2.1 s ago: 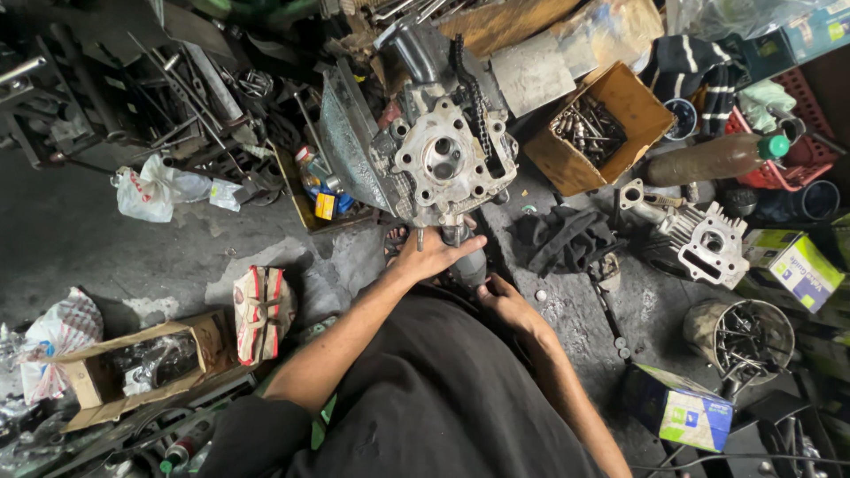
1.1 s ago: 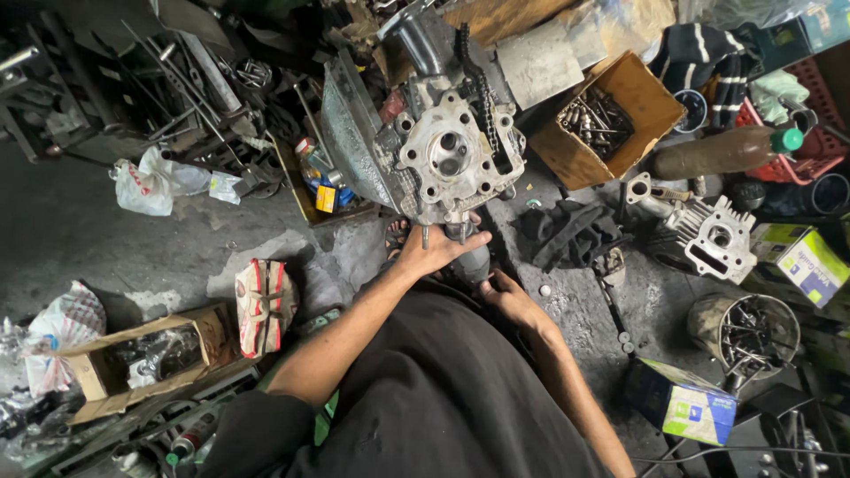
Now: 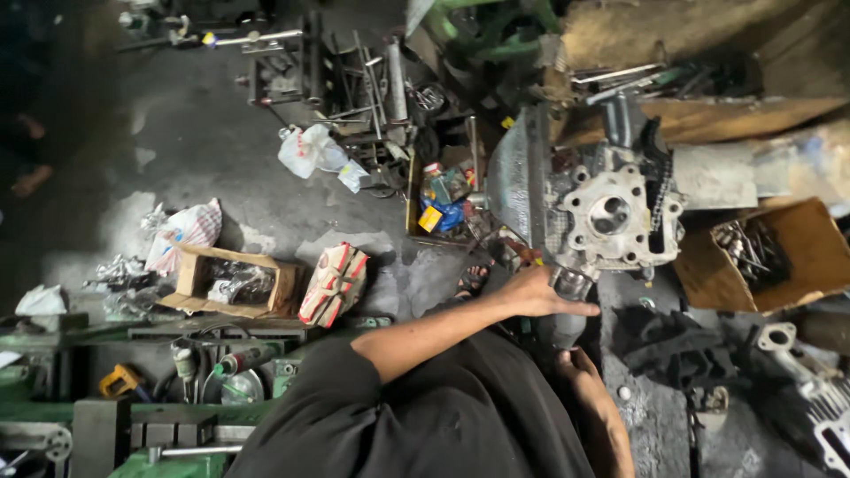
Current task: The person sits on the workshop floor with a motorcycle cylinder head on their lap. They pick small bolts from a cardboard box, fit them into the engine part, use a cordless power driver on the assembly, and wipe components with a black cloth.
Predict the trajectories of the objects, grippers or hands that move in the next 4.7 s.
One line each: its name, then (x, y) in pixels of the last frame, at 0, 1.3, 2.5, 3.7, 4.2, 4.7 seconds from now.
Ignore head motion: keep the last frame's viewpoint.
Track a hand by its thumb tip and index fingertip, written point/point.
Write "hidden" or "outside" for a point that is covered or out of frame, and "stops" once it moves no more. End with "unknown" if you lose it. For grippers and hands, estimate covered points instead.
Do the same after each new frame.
grey power drill: (568, 327) (572, 322) (574, 316) (579, 296) (581, 303) (580, 310)
left hand: (591, 316)/(581, 272) (593, 312)/(578, 275) (599, 300)/(572, 257) (600, 295)/(582, 264) (600, 300)/(584, 271) (598, 305)/(582, 273)
right hand: (562, 350)/(556, 344) (566, 350)/(559, 348) (551, 338)/(547, 331) (530, 315)/(530, 310) (535, 318)/(535, 314) (535, 319)/(535, 316)

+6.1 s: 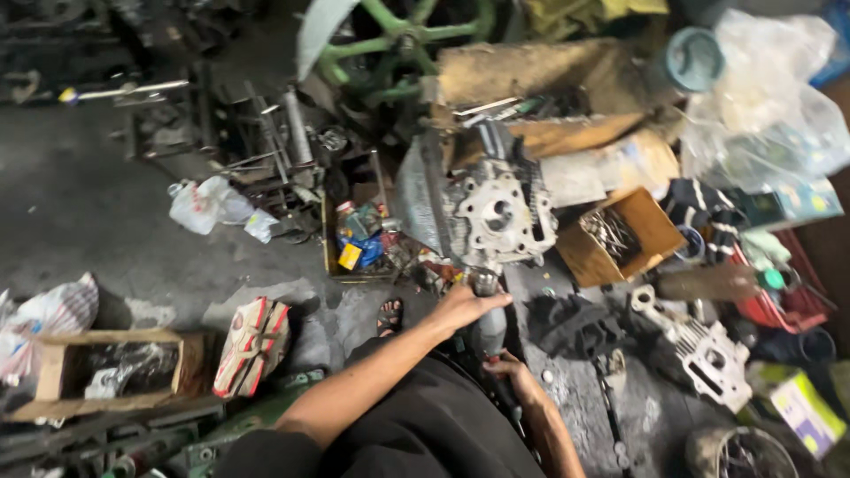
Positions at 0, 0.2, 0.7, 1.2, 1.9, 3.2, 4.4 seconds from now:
right hand: (489, 364)/(490, 362) (487, 366)/(486, 360) (486, 368)/(487, 364) (486, 368)/(485, 362) (485, 367)/(486, 364) (478, 353)/(489, 346) (485, 352)/(481, 337)

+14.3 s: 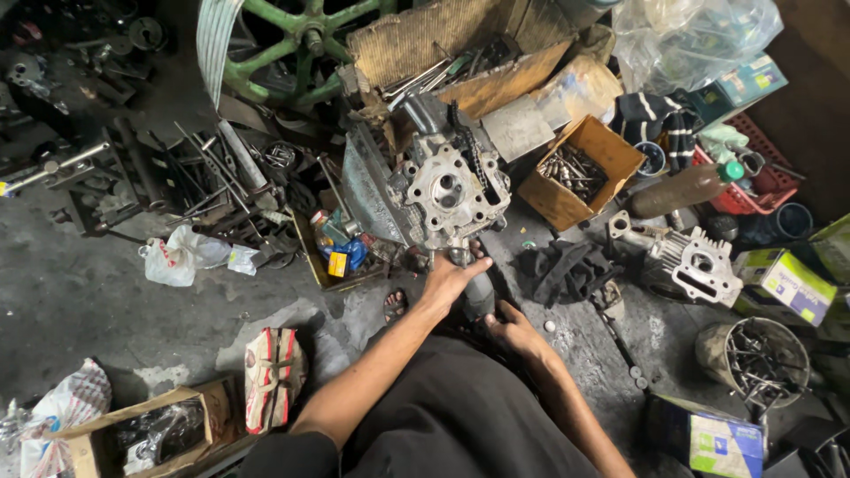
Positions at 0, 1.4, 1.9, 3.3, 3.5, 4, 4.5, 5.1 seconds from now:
right hand: (484, 316)/(494, 301) (481, 302)/(474, 296) (471, 304)/(466, 294) (484, 315)/(482, 301) stops

